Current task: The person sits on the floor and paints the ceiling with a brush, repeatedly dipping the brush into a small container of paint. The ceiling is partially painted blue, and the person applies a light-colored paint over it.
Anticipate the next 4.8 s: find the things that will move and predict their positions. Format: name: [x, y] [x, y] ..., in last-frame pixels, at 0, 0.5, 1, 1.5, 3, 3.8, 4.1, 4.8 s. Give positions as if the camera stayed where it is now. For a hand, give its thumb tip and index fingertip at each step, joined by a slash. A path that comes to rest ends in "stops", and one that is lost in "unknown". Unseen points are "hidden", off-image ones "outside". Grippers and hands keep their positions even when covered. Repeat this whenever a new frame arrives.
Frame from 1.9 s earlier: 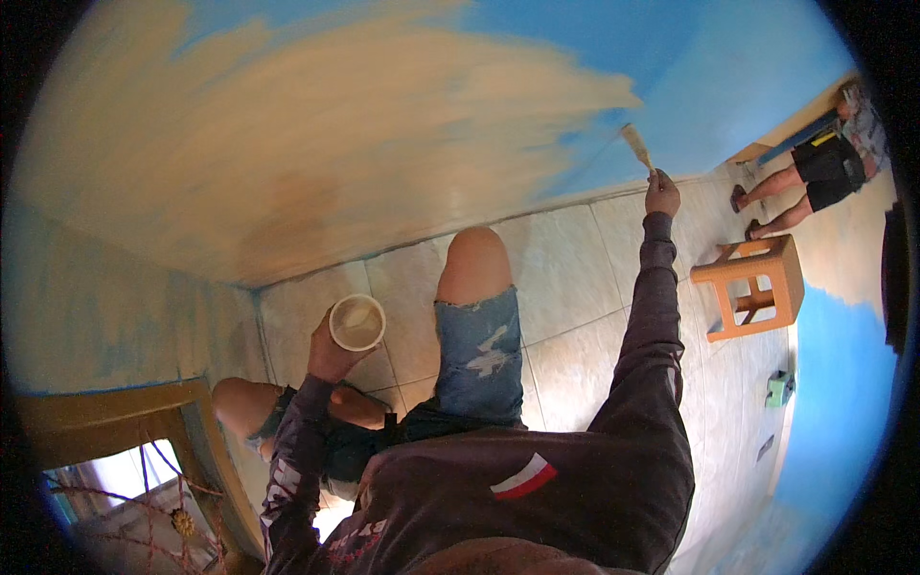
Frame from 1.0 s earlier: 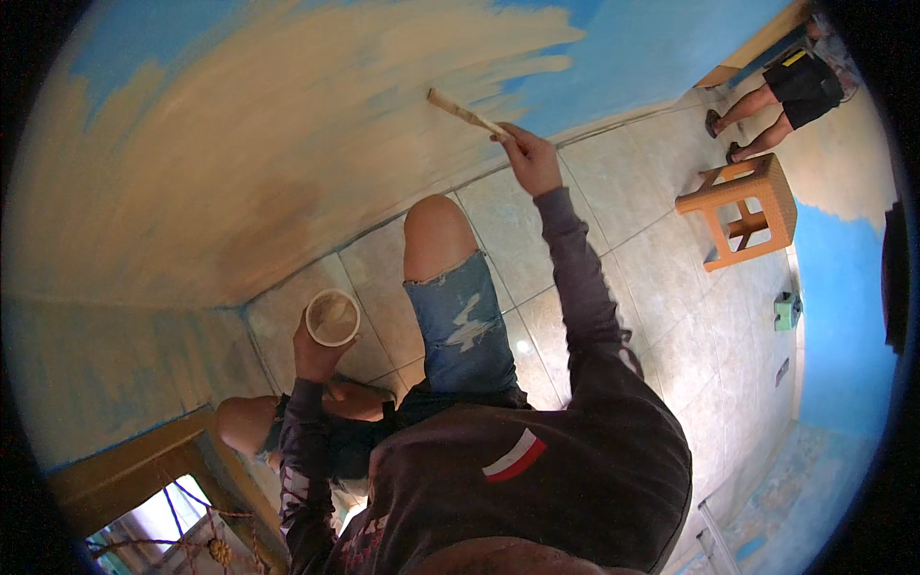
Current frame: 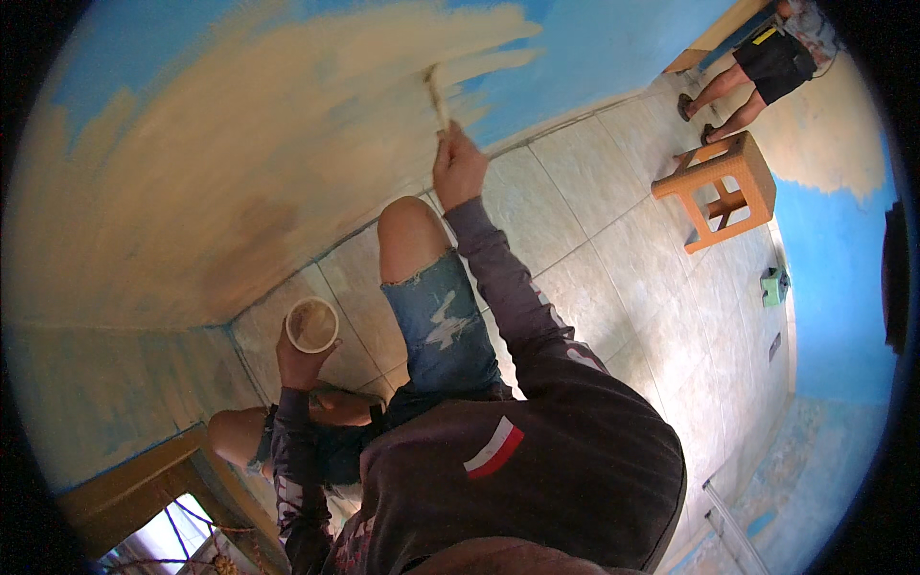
small white paint cup: [312, 326] [309, 330] [308, 330] hidden [323, 324] [323, 319] [335, 319] [344, 322]
paintbrush with orange-tipped handle: [440, 106] [427, 103] [559, 73] [423, 121] [349, 280] [341, 289] [338, 302] [344, 308]
right hand: [442, 136]/[449, 123] [459, 114]/[454, 104] [561, 89]/[565, 83] [447, 142]/[447, 127] [377, 274]/[370, 266] [352, 280]/[349, 275] [341, 297]/[345, 290] [343, 305]/[350, 296]

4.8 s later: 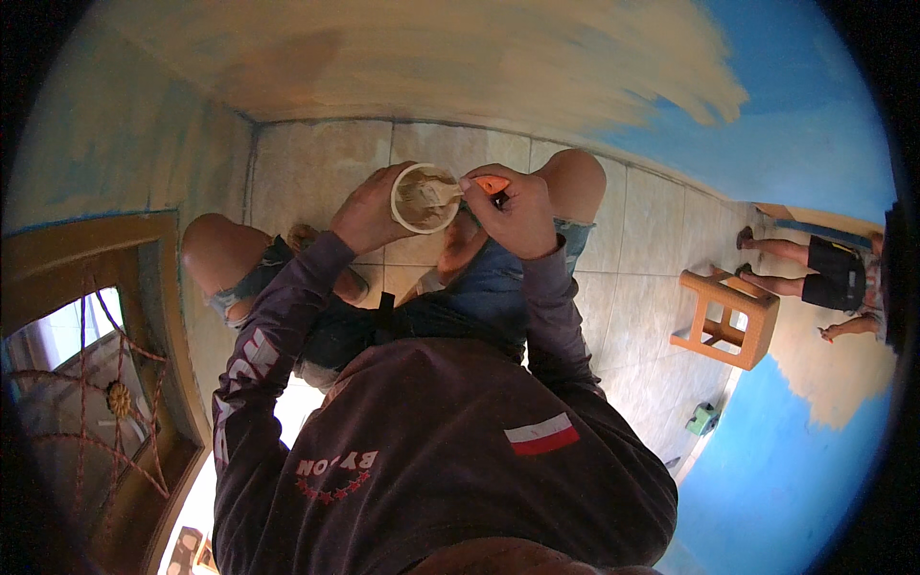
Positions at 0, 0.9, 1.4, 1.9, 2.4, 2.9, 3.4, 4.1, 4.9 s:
small white paint cup: [424, 198] [424, 199] [429, 201] [428, 201] [414, 177] [410, 168] [410, 164] [404, 162] [399, 157]
paintbrush with orange-tipped handle: [460, 188] [463, 191] [465, 192] [456, 189] [459, 174] [449, 170] [450, 168] [459, 160] [453, 159]
left hand: [427, 226]/[420, 167] [430, 225]/[427, 176] [432, 229]/[428, 170] [429, 229]/[425, 171] [426, 209]/[414, 150] [422, 201]/[407, 142] [422, 199]/[405, 140] [422, 195]/[400, 138] [417, 191]/[400, 135]
right hand: [465, 186]/[470, 182] [468, 190]/[473, 183] [470, 188]/[475, 182] [458, 193]/[461, 182] [469, 175]/[470, 164] [461, 171]/[462, 159] [456, 170]/[460, 161] [477, 157]/[481, 156] [474, 153]/[471, 154]

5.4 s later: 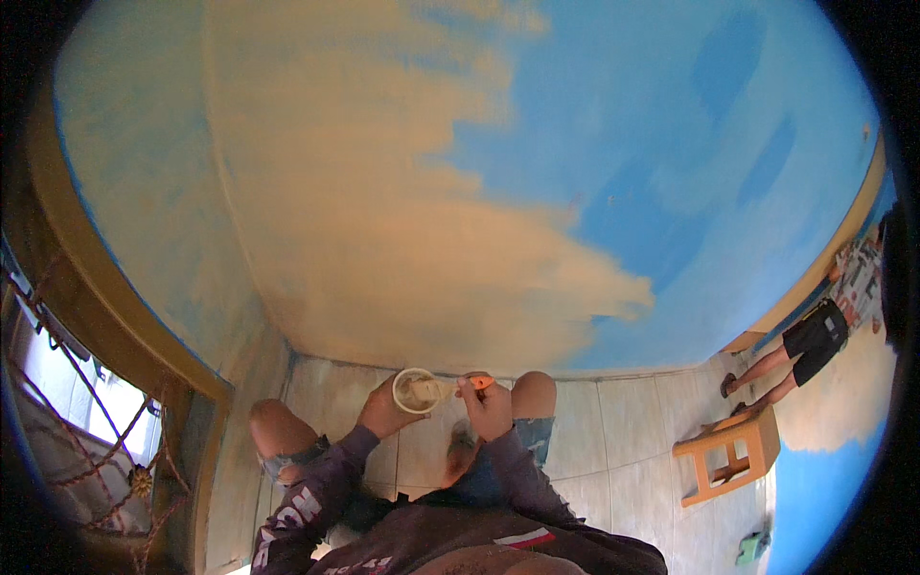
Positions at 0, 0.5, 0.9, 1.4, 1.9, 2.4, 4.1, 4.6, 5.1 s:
paintbrush with orange-tipped handle: [453, 387] [454, 393] [457, 388] [459, 385] [457, 379] [452, 384] [570, 187] [683, 232] [662, 227]
right hand: [462, 381]/[463, 384] [462, 386]/[462, 389] [464, 382]/[465, 385] [473, 377]/[471, 384] [484, 369]/[476, 379] [474, 372]/[465, 384] [589, 193]/[581, 185] [700, 242]/[695, 234] [683, 243]/[677, 230]

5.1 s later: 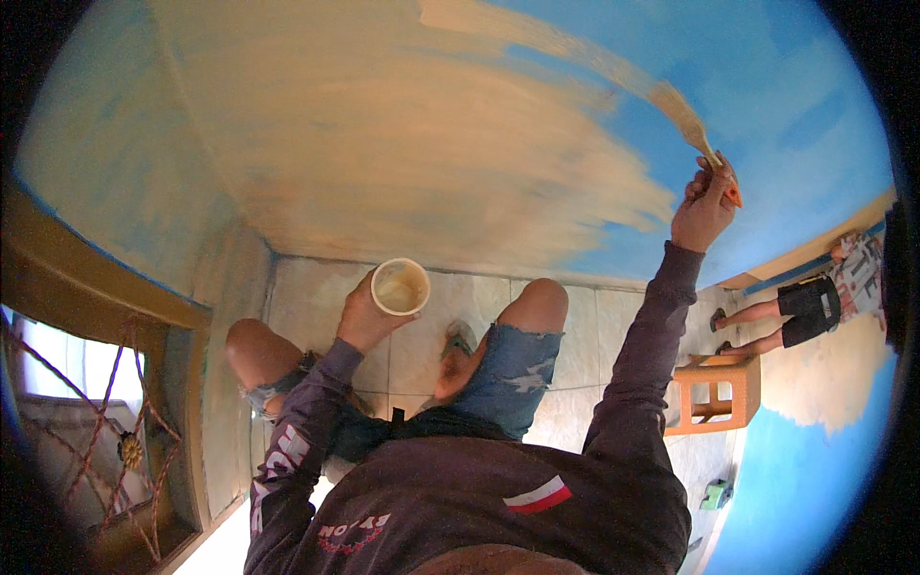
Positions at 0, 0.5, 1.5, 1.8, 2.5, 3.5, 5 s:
small white paint cup: [400, 287] [398, 288] [397, 289] [397, 289] [398, 288] [395, 288] [384, 300]
paintbrush with orange-tipped handle: [703, 144] [522, 64] [686, 130] [726, 165] [693, 142] [521, 49] [667, 131]
left hand: [417, 313]/[395, 269] [414, 313]/[391, 270] [415, 317]/[394, 270] [413, 316]/[392, 271] [416, 317]/[394, 271] [413, 316]/[392, 271] [402, 327]/[383, 284]
right hand: [725, 168]/[718, 152] [537, 85]/[533, 76] [692, 155]/[694, 140] [730, 184]/[732, 171] [684, 148]/[692, 138] [528, 63]/[528, 44] [655, 147]/[671, 131]

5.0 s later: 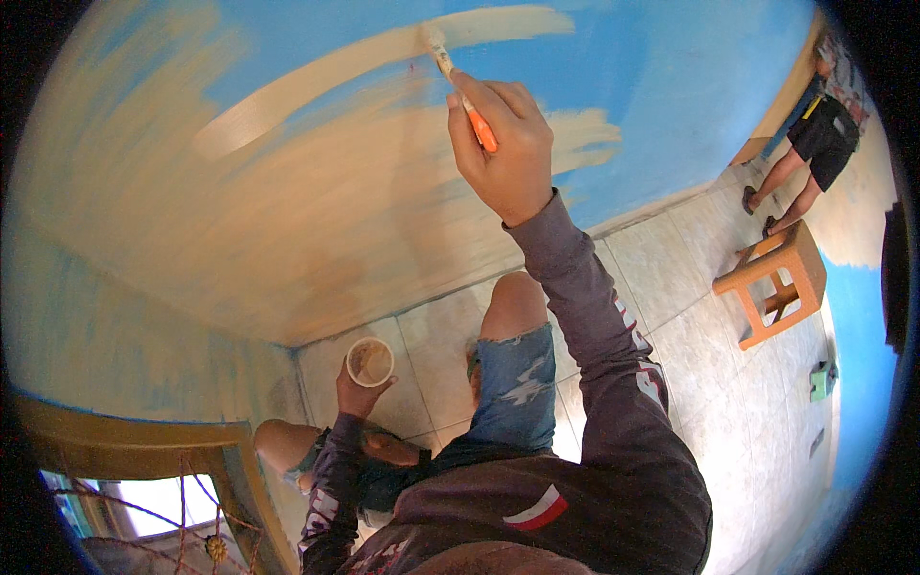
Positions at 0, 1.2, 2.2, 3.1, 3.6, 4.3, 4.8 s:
paintbrush with orange-tipped handle: [454, 81] [428, 113] [581, 86] [216, 188] [390, 49] [466, 67] [310, 144]
right hand: [456, 107]/[457, 77] [425, 140]/[425, 112] [594, 99]/[592, 86] [229, 186]/[219, 174] [409, 50]/[404, 42] [497, 82]/[488, 69] [325, 145]/[321, 133]

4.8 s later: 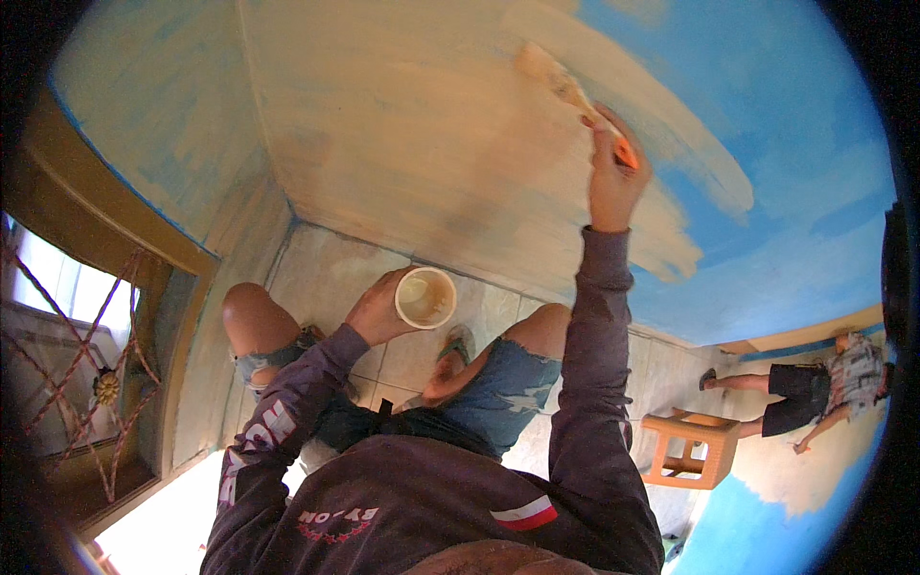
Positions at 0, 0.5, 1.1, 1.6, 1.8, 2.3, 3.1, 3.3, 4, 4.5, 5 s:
small white paint cup: [425, 299] [427, 302] [423, 297] [424, 294] [424, 295] [419, 301] [418, 299] [417, 298] [416, 295] [406, 286] [407, 284]
paintbrush with orange-tipped handle: [584, 105] [726, 239] [675, 173] [701, 259] [559, 286] [445, 295] [438, 284] [436, 282] [448, 281] [457, 281] [457, 281]
right hand: [599, 121]/[597, 107] [735, 262]/[738, 249] [690, 200]/[688, 182] [706, 278]/[705, 266] [579, 290]/[573, 279] [446, 295]/[450, 288] [439, 282]/[443, 277] [435, 281]/[439, 277] [449, 276]/[451, 277] [478, 272]/[469, 279] [475, 274]/[469, 284]

